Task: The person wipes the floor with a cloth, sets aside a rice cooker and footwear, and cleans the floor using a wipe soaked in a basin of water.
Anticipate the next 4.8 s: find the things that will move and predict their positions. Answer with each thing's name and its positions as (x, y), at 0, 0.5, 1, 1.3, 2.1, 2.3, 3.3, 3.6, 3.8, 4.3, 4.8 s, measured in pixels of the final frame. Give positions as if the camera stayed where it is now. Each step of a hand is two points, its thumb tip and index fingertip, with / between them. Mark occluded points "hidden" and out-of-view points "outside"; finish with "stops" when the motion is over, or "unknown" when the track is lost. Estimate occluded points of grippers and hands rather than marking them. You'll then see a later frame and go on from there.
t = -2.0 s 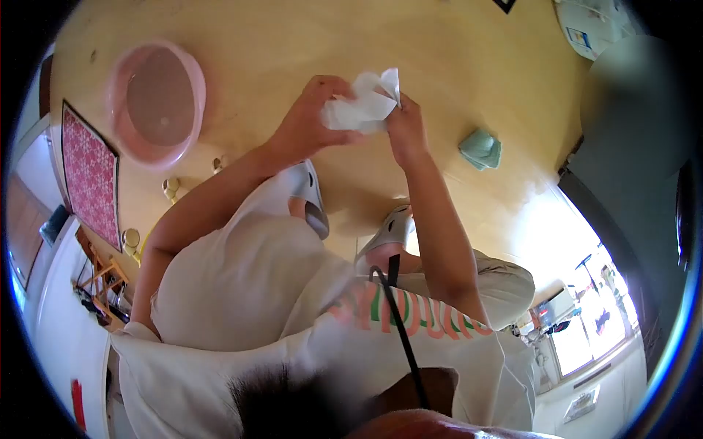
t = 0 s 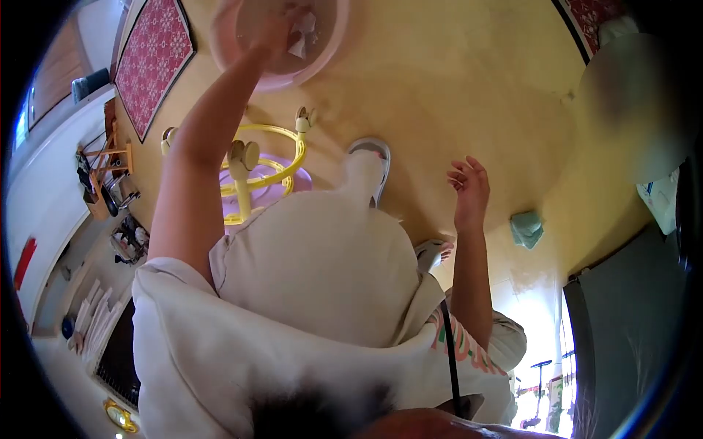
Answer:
white wipe: (302, 33) (295, 18) (289, 8) (295, 12) (271, 25) (259, 21) (252, 25) (258, 8) (260, 11) (253, 17) (255, 19)
left hand: (299, 18)/(304, 8) (291, 15)/(287, 9) outside (294, 5)/(284, 1) (261, 18)/(268, 12) (254, 8)/(259, 8) (246, 11)/(247, 17) (259, 2)/outside (260, 12)/(265, 9) (261, 11)/(265, 5) (242, 6)/(248, 20)
right hand: (470, 166)/(468, 158) (455, 162)/(451, 154) (449, 176)/(444, 170) (446, 180)/(440, 174) (439, 185)/(432, 180) (436, 185)/(428, 181) (430, 183)/(425, 178) (429, 181)/(424, 175) (428, 182)/(422, 176) (430, 181)/(423, 175) (435, 177)/(429, 172)

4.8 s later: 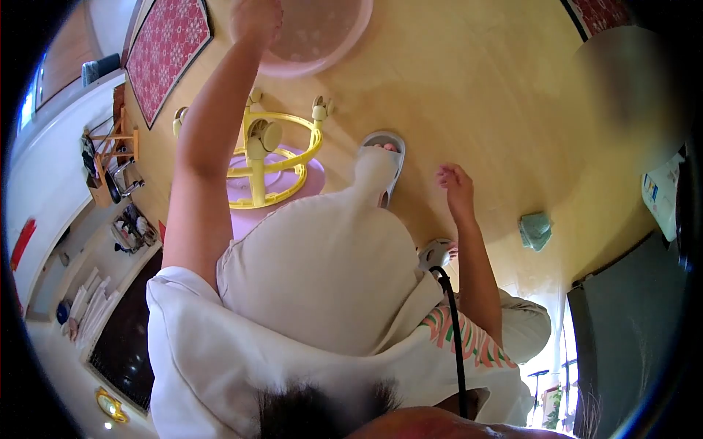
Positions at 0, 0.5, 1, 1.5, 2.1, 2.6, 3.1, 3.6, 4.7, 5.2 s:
white wipe: (281, 3) (284, 5) (289, 8) (413, 51) (545, 88) (531, 83) (461, 75) (392, 116) (470, 143) (485, 183)
purple and yellow wheeled stool: (264, 171) (264, 171) (264, 171) (264, 171) (247, 195) (226, 244) (248, 233) (248, 233) hidden hidden
left hand: outside/(273, 3) outside/(264, 6) outside (158, 145)/(148, 137) (197, 244)/(205, 240) (206, 280)/(199, 279) (214, 254)/(207, 249) (374, 92)/(371, 91) (470, 128)/(465, 124) (487, 162)/(490, 156)
right hand: (449, 173)/(443, 167) (445, 163)/(438, 157) (384, 68)/(375, 60) (416, 54)/(410, 39) (549, 83)/(546, 78) (539, 80)/(535, 72) (480, 85)/(478, 66) (413, 124)/(409, 114) (470, 159)/(471, 154) (495, 205)/(500, 199)

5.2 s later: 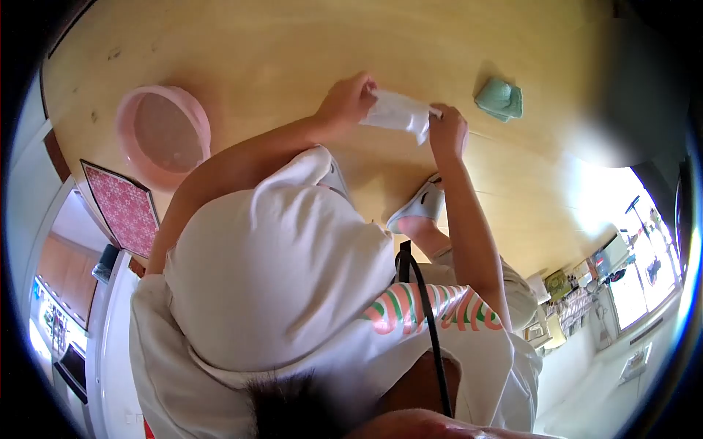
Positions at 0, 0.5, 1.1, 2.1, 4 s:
white wipe: (398, 113) (417, 83) (392, 56) (421, 110) outside
left hand: (375, 100)/(374, 92) (383, 87)/(384, 77) (353, 67)/(347, 61) (193, 24)/(174, 43) (192, 16)/(164, 39)
right hand: (431, 117)/(433, 108) (399, 85)/(422, 72) (365, 63)/(379, 43) (408, 92)/(433, 94) outside

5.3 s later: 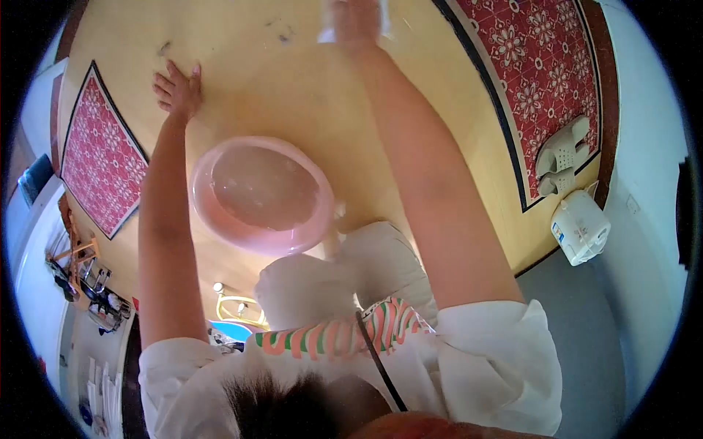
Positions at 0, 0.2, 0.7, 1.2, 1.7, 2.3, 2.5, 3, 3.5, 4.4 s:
white wipe: (354, 22) (309, 11) (467, 169) (411, 138) (336, 84) outside outside (181, 18) outside (217, 14)
left hand: (198, 65)/(166, 63) (199, 66)/(166, 62) (196, 63)/(161, 61) (198, 65)/(162, 62) (186, 71)/(161, 59) (169, 79)/(145, 77) (165, 82)/(140, 83) (164, 82)/(138, 85) (169, 77)/(140, 80) (166, 77)/(140, 78)
right hand: outside outside (486, 163)/(471, 142) (420, 134)/(435, 122) (328, 79)/(348, 57) outside outside (182, 11)/(180, 12) outside outside

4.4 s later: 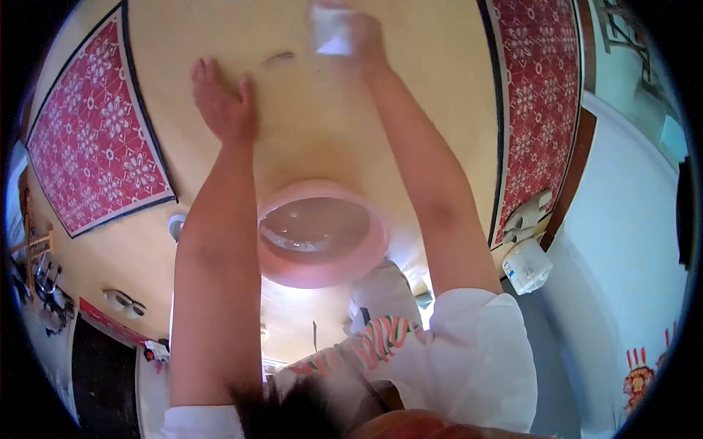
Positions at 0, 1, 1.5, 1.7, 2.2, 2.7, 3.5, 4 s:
white wipe: (333, 30) (330, 10) (235, 31) (296, 8) (450, 95) outside (346, 33) (436, 46)
right hand: (358, 13)/(351, 8) outside (252, 37)/(240, 27) (328, 6)/outside (467, 99)/(463, 84) (289, 6)/outside (340, 45)/(350, 26) (465, 52)/(452, 39)

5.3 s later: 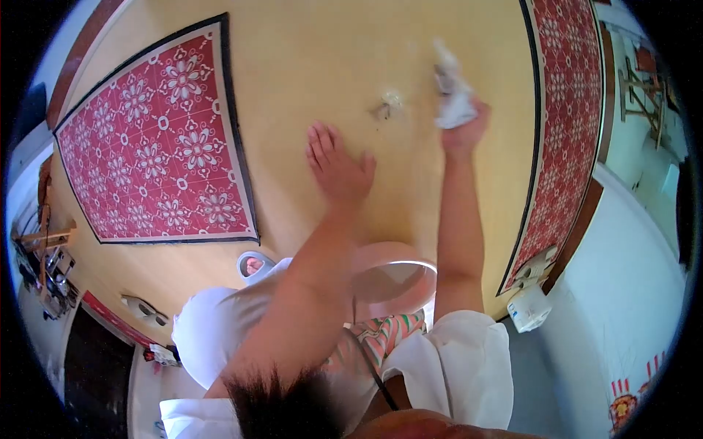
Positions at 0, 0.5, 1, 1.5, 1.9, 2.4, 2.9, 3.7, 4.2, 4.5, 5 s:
white wipe: (454, 93) (366, 6) (507, 56) (369, 129) (413, 28) (413, 118) (481, 124) (388, 160) (378, 160) (384, 148) (390, 134)
left hand: (367, 152)/(331, 128) (365, 149)/(329, 126) (366, 154)/(331, 128) (367, 152)/(331, 129) (368, 153)/(331, 129) (369, 154)/(334, 132) (371, 156)/(337, 133) (353, 160)/(339, 128) (359, 146)/(353, 133) (357, 145)/(355, 129) (377, 141)/(393, 117)
right hand: (472, 98)/(461, 88) outside (516, 53)/(500, 38) (398, 120)/(381, 114) (418, 15)/(399, 11) (434, 120)/(402, 104) (510, 120)/(478, 85) (402, 167)/(415, 147) (403, 164)/(415, 160) (423, 141)/(435, 137) (384, 134)/(399, 101)

